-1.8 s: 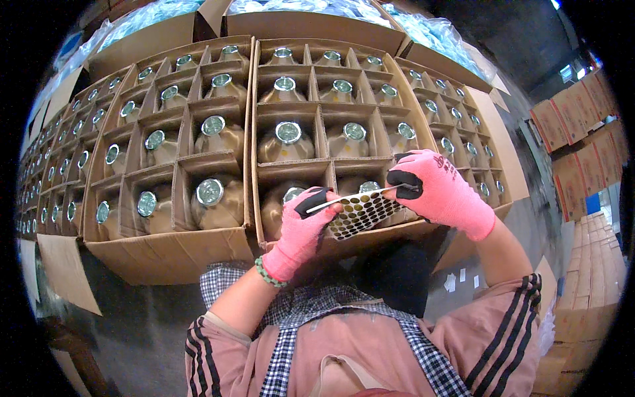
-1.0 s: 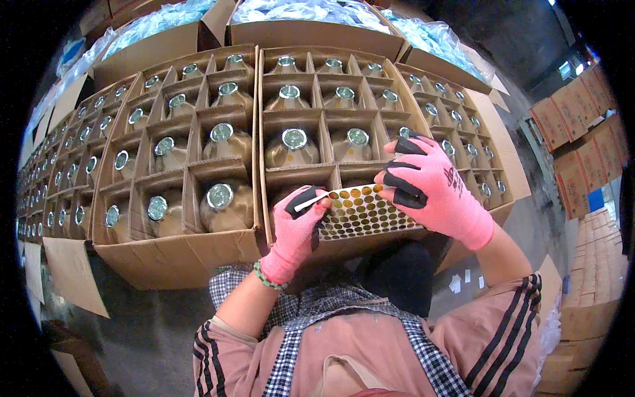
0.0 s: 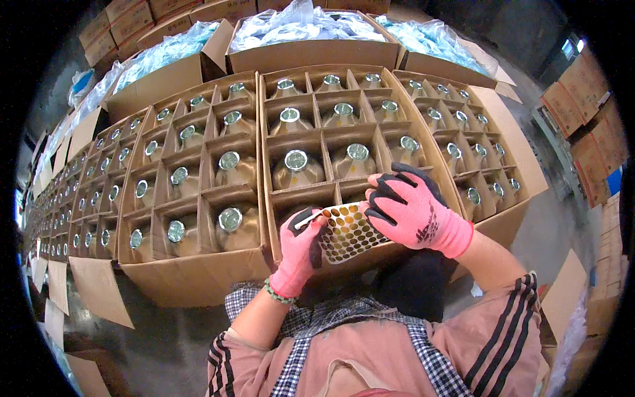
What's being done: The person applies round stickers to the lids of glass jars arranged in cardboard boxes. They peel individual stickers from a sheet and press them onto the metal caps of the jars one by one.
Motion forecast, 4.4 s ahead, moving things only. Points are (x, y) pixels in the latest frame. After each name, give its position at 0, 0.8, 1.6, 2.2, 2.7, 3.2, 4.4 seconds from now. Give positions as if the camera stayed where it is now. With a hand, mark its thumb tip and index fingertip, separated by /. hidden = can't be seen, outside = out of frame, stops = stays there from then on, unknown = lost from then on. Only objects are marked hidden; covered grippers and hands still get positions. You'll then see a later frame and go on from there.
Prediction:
sheet of round gold stickers: (353, 230) (319, 199) (289, 182) (292, 185) (299, 175) stops
left hand: (323, 218)/(322, 212) (269, 201)/(274, 197) (243, 185)/(244, 183) (243, 193)/(243, 188) (259, 181)/(257, 175) (269, 174)/(270, 170) (266, 172)/(268, 170)
right hand: (386, 221)/(369, 212) (409, 160)/(406, 147) (372, 80)/(378, 76) (368, 86)/(360, 81) (314, 95)/(316, 88) (304, 151)/(312, 143) (306, 151)/(304, 143)

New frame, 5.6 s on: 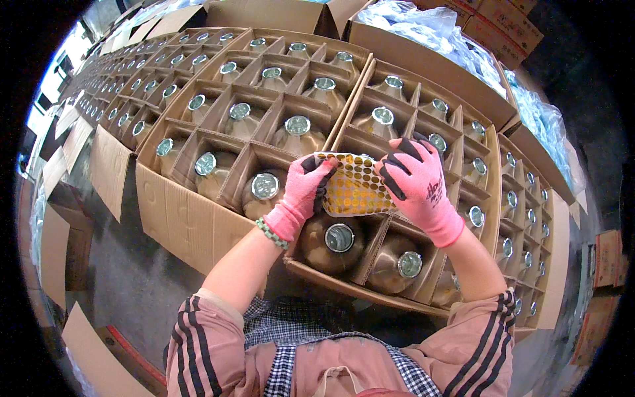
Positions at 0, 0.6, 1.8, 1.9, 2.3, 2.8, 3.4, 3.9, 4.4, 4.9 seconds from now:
sheet of round gold stickers: (359, 186) (373, 189) (371, 186) (370, 187) (372, 188) (369, 188) (367, 186) (362, 178) (361, 179) (354, 176)
right hand: (389, 180)/(384, 166) (446, 97)/(453, 92) (436, 95)/(449, 84) (443, 88)/(457, 83) (444, 109)/(453, 104) (432, 110)/(441, 104) (375, 148)/(395, 140) (376, 158)/(386, 152) (372, 157)/(379, 151) (370, 160)/(373, 149)

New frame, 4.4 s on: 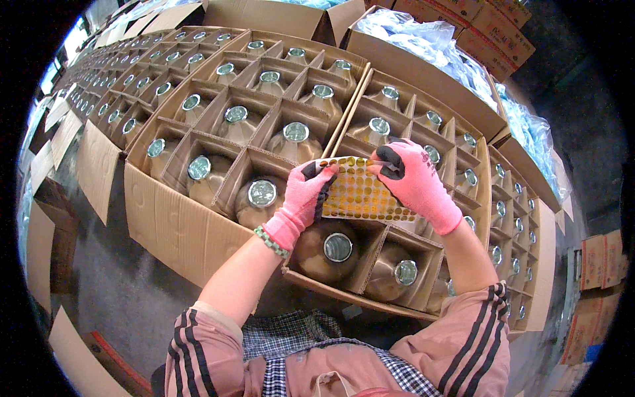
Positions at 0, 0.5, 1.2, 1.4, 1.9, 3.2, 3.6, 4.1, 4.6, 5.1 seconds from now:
sheet of round gold stickers: (363, 189) (356, 185) (355, 187) (355, 186) (352, 189) (361, 197) (361, 190) (376, 189) stops
right hand: (376, 168)/(382, 162) (374, 170)/(378, 160) (374, 173)/(378, 160) (377, 176)/(376, 160) (373, 177)/(381, 169) (383, 186)/(381, 171) (386, 189)/(379, 175) (395, 89)/(403, 85) (386, 102)/(381, 90) (401, 83)/(404, 77)

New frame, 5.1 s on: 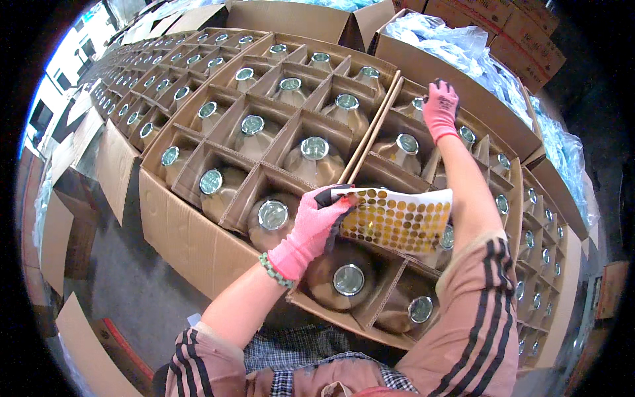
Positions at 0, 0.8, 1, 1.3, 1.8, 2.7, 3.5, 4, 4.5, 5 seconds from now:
sheet of round gold stickers: (394, 219) (367, 184) (357, 172) (368, 177) (132, 116) (162, 177) (149, 132) (176, 180) (136, 157) (144, 166)
left hand: (352, 199)/(355, 189) (316, 175)/(319, 168) (309, 167)/(313, 163) (311, 170)/(314, 164) (115, 129)/(131, 117) (134, 168)/(138, 160) (119, 140)/(129, 135) (159, 162)/(168, 165) (135, 150)/(146, 147) (141, 157)/(150, 156)
right hand: (429, 94)/(432, 87) (398, 345)/(409, 332) (393, 342)/(403, 338) (394, 343)/(409, 333) (254, 281)/(257, 242) (273, 267)/(276, 258) (254, 262)/(256, 249) (267, 278)/(279, 257) (278, 285)/(289, 269) (212, 240)/(225, 228)

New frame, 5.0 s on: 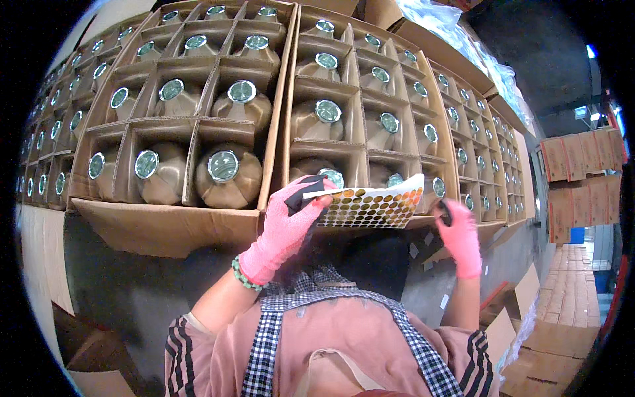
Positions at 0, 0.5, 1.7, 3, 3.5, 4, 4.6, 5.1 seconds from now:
sheet of round gold stickers: (369, 205) (380, 220) (374, 225) (369, 219) (371, 221) (388, 246) (385, 226) (371, 217)
left hand: (329, 200)/(331, 192) (367, 224)/(369, 212) (363, 227)/(365, 216) (359, 215)/(359, 210) (357, 212)/(359, 207) (359, 223)/(355, 220) (359, 214)/(360, 209) (362, 215)/(362, 209)
right hand: (435, 221)/(445, 207) (399, 233)/(412, 222) (394, 232)/(402, 220) (389, 225)/(394, 208) (411, 226)/(414, 218) (429, 200)/(428, 196) (420, 215)/(427, 199) (387, 224)/(389, 214)

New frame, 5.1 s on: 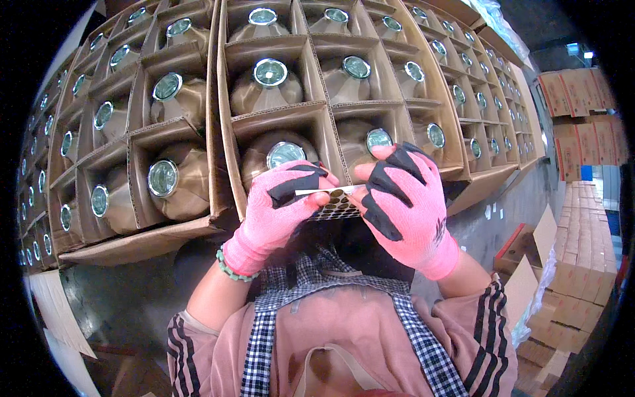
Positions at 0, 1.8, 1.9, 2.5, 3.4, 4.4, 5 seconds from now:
sheet of round gold stickers: (343, 200) (330, 203) (330, 203) (388, 258) (358, 193) (324, 195) (359, 186)
left hand: (330, 201)/(331, 190) (324, 196)/(333, 183) (323, 195)/(332, 183) (372, 279)/(373, 265) (324, 192)/(327, 182) (309, 182)/(316, 170) (306, 177)/(312, 168)
right hand: (368, 205)/(366, 195) (360, 208)/(349, 191) (359, 208)/(350, 192) (294, 185)/(291, 179) (373, 198)/(380, 159) (350, 193)/(337, 175) (398, 100)/(397, 89)

